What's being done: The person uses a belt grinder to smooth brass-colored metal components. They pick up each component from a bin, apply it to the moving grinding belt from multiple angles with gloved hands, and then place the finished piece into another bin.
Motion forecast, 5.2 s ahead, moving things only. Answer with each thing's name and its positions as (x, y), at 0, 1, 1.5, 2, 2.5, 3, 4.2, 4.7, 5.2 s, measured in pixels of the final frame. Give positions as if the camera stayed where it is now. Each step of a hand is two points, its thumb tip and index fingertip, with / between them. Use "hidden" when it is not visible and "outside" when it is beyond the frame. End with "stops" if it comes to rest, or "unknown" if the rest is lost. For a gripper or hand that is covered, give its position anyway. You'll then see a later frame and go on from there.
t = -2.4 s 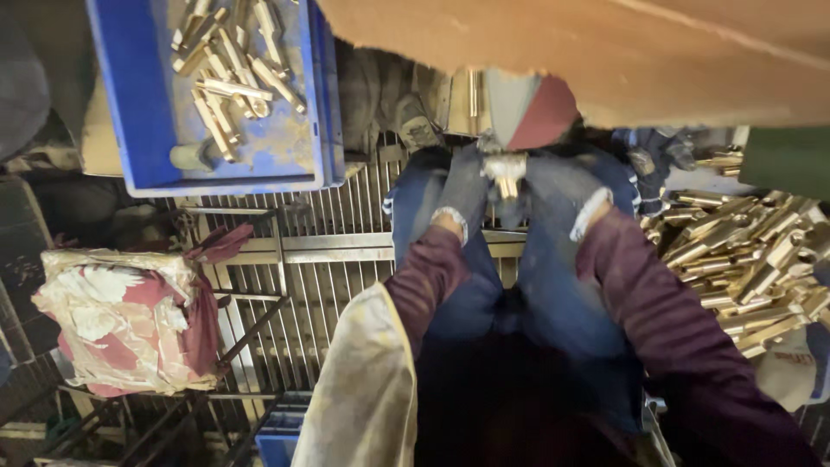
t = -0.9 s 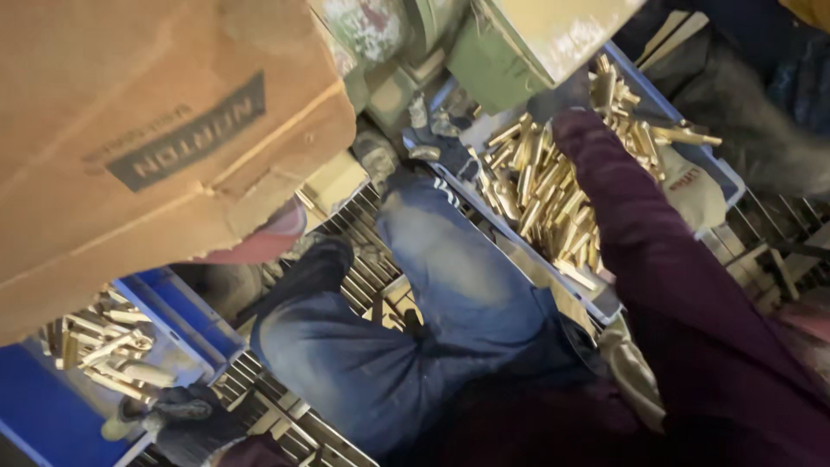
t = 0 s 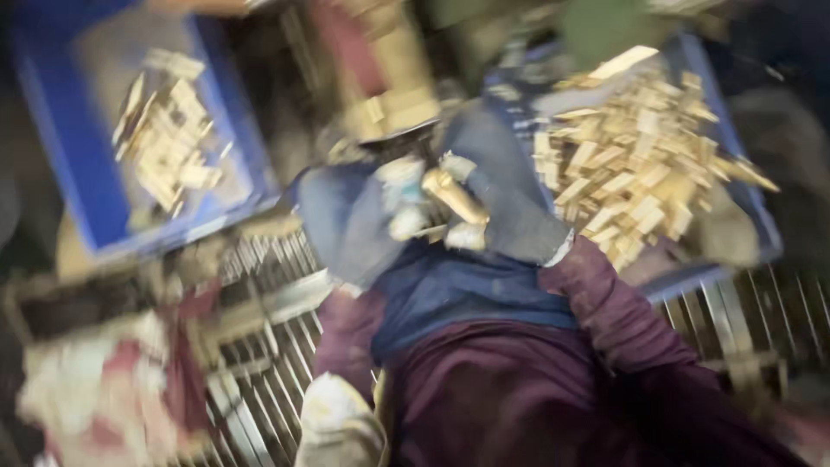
brass metal component: (454, 196) (397, 95) (444, 139) (411, 87) (418, 77) (451, 125) (438, 83) (437, 67) (428, 68)
left hand: (409, 207)/(414, 177) (371, 57)/(374, 68) (392, 150)/(374, 119) (372, 95)/(379, 94) (388, 109)/(390, 104) (398, 150)/(380, 117) (397, 107)/(405, 108) (404, 89)/(412, 93) (395, 98)/(401, 104)
right hand: (462, 235)/(463, 169) (408, 109)/(406, 114) (489, 115)/(483, 119) (440, 85)/(440, 70) (441, 69)/(441, 62) (470, 125)/(483, 87) (453, 92)/(467, 70) (446, 55)/(456, 44) (467, 91)/(477, 66)

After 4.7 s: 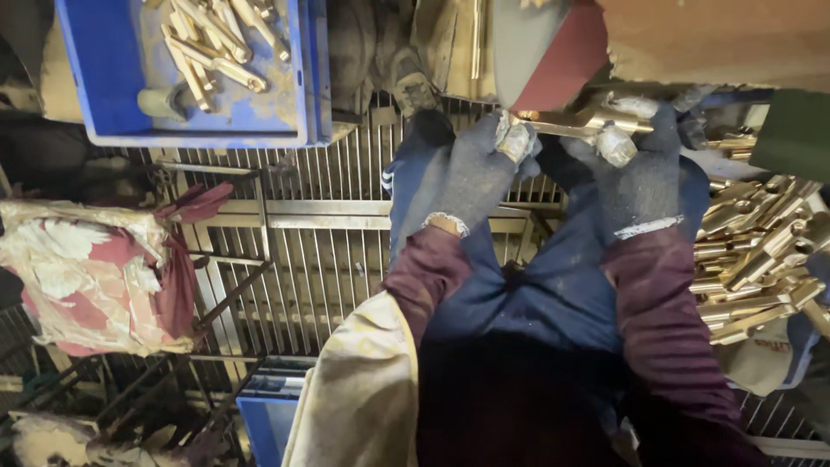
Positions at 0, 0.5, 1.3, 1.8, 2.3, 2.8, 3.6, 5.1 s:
brass metal component: (577, 126) (559, 102) (523, 143) (525, 149) (533, 189) (510, 164) (274, 166) (274, 32)
left hand: (521, 132)/(527, 136) (513, 156)/(514, 158) (513, 124)/(514, 106) (501, 137)/(510, 124) (516, 188)/(519, 151) (505, 128)/(516, 132) (269, 190)/(253, 169) (500, 88)/(472, 63)
right hand: (601, 128)/(614, 107) (591, 152)/(618, 128) (504, 190)/(498, 149) (523, 163)/(503, 159) (518, 249)/(522, 217) (490, 192)/(491, 185) (794, 237)/(825, 248) (522, 166)/(524, 137)

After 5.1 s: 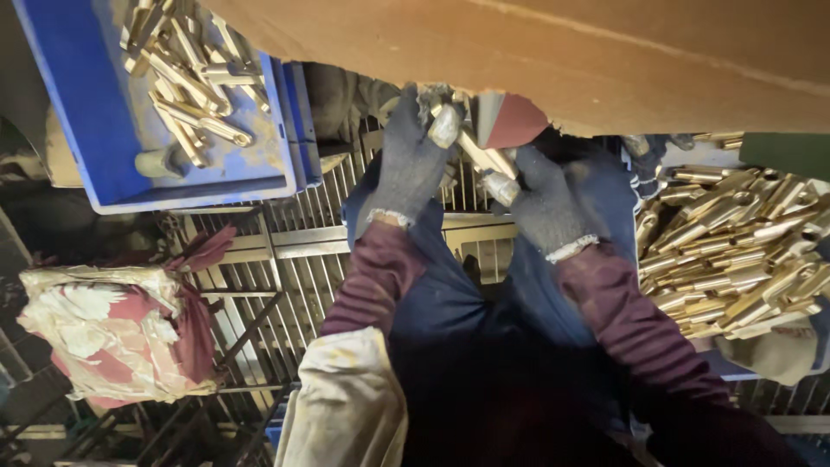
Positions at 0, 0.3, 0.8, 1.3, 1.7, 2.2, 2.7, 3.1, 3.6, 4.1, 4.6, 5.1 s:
brass metal component: (480, 153) (475, 141) (528, 199) (498, 137) (516, 160) (538, 199) (493, 116) (500, 135) (513, 143) (531, 132) (576, 311) (513, 213)
left hand: (455, 113)/(429, 89) (454, 91)/(452, 102) (469, 212)/(457, 179) (455, 151)/(462, 146) (456, 163)/(470, 171) (468, 213)/(464, 179) (452, 124)/(459, 119) (464, 143)/(469, 133) (479, 138)/(485, 138) (483, 137)/(490, 136) (505, 283)/(506, 236) (490, 179)/(478, 142)
right hand: (491, 182)/(490, 153) (495, 183)/(491, 155) (561, 188)/(569, 148) (525, 139)/(527, 118) (554, 128)/(542, 111) (559, 180)/(578, 148) (551, 118)/(550, 117) (532, 144)/(551, 123) (533, 145)/(555, 120) (536, 146)/(573, 115) (582, 298)/(629, 280) (503, 244)/(508, 202)

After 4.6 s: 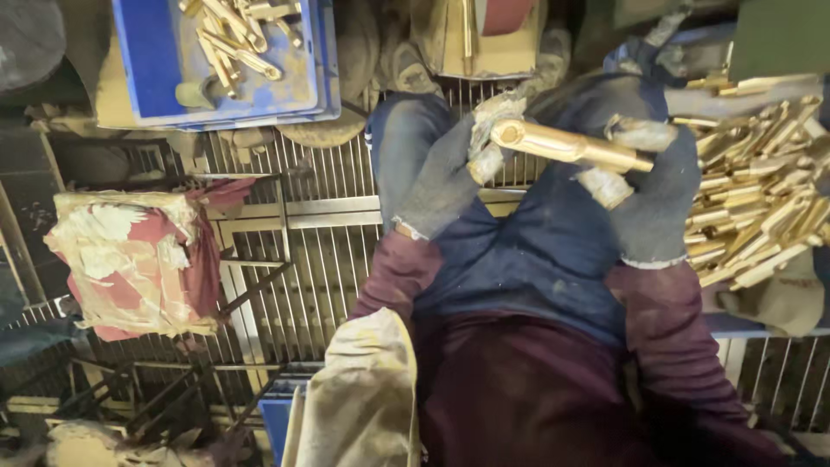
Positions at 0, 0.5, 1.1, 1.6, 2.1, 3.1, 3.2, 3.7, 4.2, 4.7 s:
brass metal component: (568, 147) (513, 108) (512, 104) (527, 185) (501, 95) (448, 229) (355, 186) (302, 30) outside outside
brass metal component: hidden hidden hidden hidden hidden hidden hidden hidden (766, 166) (530, 233)
left hand: (504, 153)/(506, 109) (496, 85)/(486, 55) (490, 89)/(498, 75) (518, 173)/(522, 146) (484, 74)/(486, 63) (421, 150)/(433, 139) (333, 131)/(344, 125) (317, 54)/(331, 57) (410, 116)/(411, 111) (504, 176)/(509, 162)
right hand: (577, 171)/(622, 142) (505, 145)/(512, 111) (503, 81)/(492, 84) (489, 224)/(509, 178) (476, 126)/(480, 100) (470, 282)/(436, 262) (489, 249)/(473, 211) (764, 159)/(802, 145) (749, 165)/(770, 149) (517, 218)/(498, 205)

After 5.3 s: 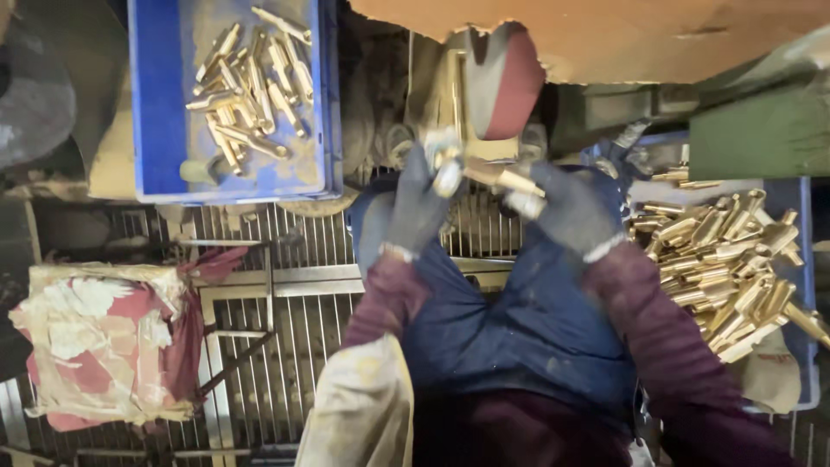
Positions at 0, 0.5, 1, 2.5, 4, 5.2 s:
brass metal component: (493, 175) (490, 147) (503, 157) (518, 145) (543, 137) (530, 240)
left hand: (463, 161)/(450, 144) (474, 115)/(462, 111) (478, 127)/(475, 144) (474, 150)/(478, 148) (501, 143)/(505, 146) (519, 231)/(527, 197)
right hand: (509, 198)/(505, 175) (507, 174)/(501, 168) (540, 186)/(530, 184) (539, 141)/(545, 126) (553, 154)/(575, 128) (525, 283)/(529, 250)

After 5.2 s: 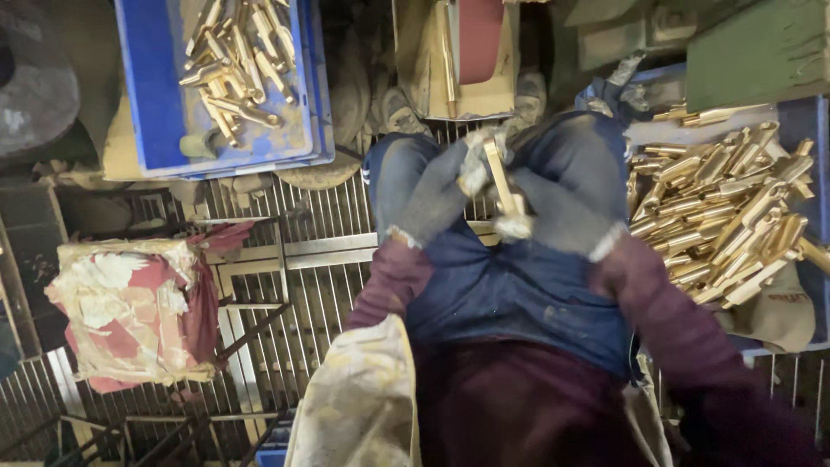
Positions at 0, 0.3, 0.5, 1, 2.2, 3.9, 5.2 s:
brass metal component: (501, 182) (485, 126) (482, 128) (490, 132) (478, 121) hidden hidden
left hand: (487, 171)/(495, 138) (477, 111)/(475, 94) (469, 97)/(481, 99) (470, 140)/(472, 103) (456, 121)/(466, 111) (370, 182)/(371, 168) (437, 75)/(430, 62)
right hand: (499, 226)/(502, 193) (467, 160)/(466, 133) (476, 152)/(471, 146) (479, 167)/(477, 146) (482, 105)/(465, 112) unknown

